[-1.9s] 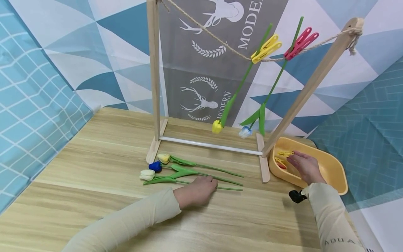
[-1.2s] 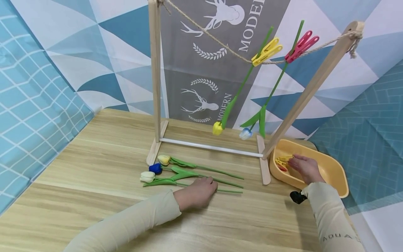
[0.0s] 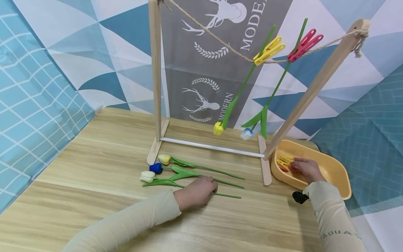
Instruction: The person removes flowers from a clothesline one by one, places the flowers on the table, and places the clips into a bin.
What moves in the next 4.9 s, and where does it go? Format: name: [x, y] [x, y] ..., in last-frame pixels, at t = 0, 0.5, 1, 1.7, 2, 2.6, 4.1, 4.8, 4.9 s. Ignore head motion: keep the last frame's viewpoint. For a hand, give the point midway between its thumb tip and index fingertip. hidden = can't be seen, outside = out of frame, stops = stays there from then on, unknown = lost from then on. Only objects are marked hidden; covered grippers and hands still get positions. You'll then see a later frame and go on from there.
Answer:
left hand: [210, 194] [211, 194] [210, 195] [210, 175] [207, 154] [206, 117] [237, 77] [244, 72] [247, 71]
right hand: [291, 162] [291, 164] [291, 164] [294, 150] [292, 140] [282, 111] [277, 48] [273, 42] [272, 42]

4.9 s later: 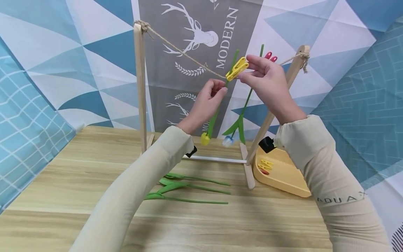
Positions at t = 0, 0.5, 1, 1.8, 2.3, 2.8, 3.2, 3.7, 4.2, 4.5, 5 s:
bright yellow tulip: [222, 97] [222, 98] [223, 99] [221, 99] [215, 100] [211, 109] [206, 124] [195, 139] [189, 154] [185, 159] [178, 170]
yellow clothespin: [237, 69] [237, 69] [237, 71] [239, 74] [250, 69] [258, 89] [264, 104] [267, 120] [271, 135] [272, 143] [273, 152]
left hand: [222, 86] [225, 85] [227, 87] [227, 90] [222, 91] [218, 106] [218, 123] [210, 144] [204, 158] [201, 164] [194, 174]
right hand: [240, 63] [239, 62] [239, 61] [243, 67] [256, 63] [263, 85] [268, 100] [270, 118] [275, 134] [276, 140] [278, 151]

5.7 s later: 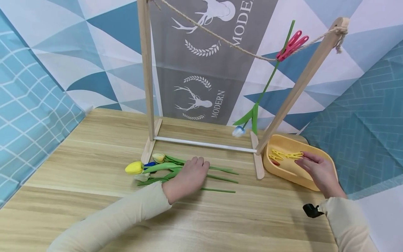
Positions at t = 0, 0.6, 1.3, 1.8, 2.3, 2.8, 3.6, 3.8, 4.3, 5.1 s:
bright yellow tulip: [181, 167] [178, 175] [175, 183] [176, 187] [175, 188] [176, 190] [175, 190] [175, 190] [176, 191] [176, 198]
yellow clothespin: [293, 156] [293, 163] [289, 166] [288, 166] [287, 167] [288, 168] [283, 167] stops
left hand: [197, 173] [195, 179] [192, 190] [191, 197] [191, 197] [192, 199] [192, 199] [192, 199] [193, 198] [198, 176]
right hand: [299, 156] [297, 163] [292, 166] [290, 167] [289, 169] [291, 171] [289, 171] [289, 171] [286, 169] [290, 136]

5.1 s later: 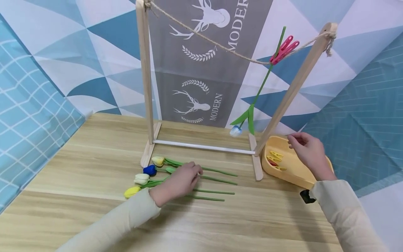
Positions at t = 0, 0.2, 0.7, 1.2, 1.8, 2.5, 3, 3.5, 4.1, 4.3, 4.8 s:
left hand: [197, 177] [199, 164] [203, 132] [222, 107] [238, 92] [250, 85] [258, 84] [264, 85] [266, 88] [265, 86] [262, 87]
right hand: [287, 137] [282, 134] [279, 124] [284, 95] [290, 69] [290, 44] [284, 42] [283, 42] [285, 42] [287, 44] [292, 50]

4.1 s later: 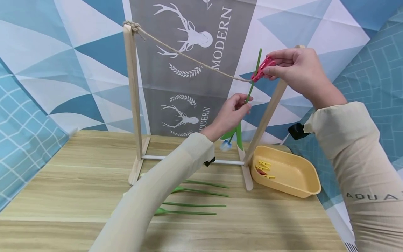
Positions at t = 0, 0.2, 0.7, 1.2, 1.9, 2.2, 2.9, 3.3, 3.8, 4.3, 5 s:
light blue and white tulip: [246, 102] [246, 100] [243, 101] [236, 107] [224, 125] [219, 134] [205, 152] [198, 162] [192, 173] [184, 183] [176, 197]
red clothespin: [263, 69] [264, 68] [266, 73] [283, 73] [288, 107] [286, 122] [281, 138] [278, 147] [276, 154] [275, 159] [276, 163]
left hand: [249, 102] [248, 100] [245, 101] [237, 106] [229, 126] [224, 136] [208, 157] [202, 165] [198, 177] [193, 188] [186, 204]
right hand: [262, 61] [264, 63] [269, 68] [290, 70] [292, 105] [289, 120] [283, 138] [280, 146] [277, 154] [277, 159] [279, 164]

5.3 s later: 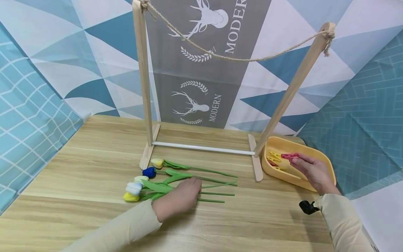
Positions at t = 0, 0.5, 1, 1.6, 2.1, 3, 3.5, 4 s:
light blue and white tulip: [183, 188] [180, 194] [178, 202] [175, 208] [174, 211] [177, 213] [179, 212] [180, 212]
red clothespin: [290, 156] [292, 159] [293, 160] [291, 161] [290, 163] stops
left hand: [193, 195] [190, 200] [188, 207] [185, 216] [185, 219] [187, 221] [189, 221] [194, 217]
right hand: [293, 157] [296, 160] [296, 161] [294, 162] [292, 163] [291, 164] stops

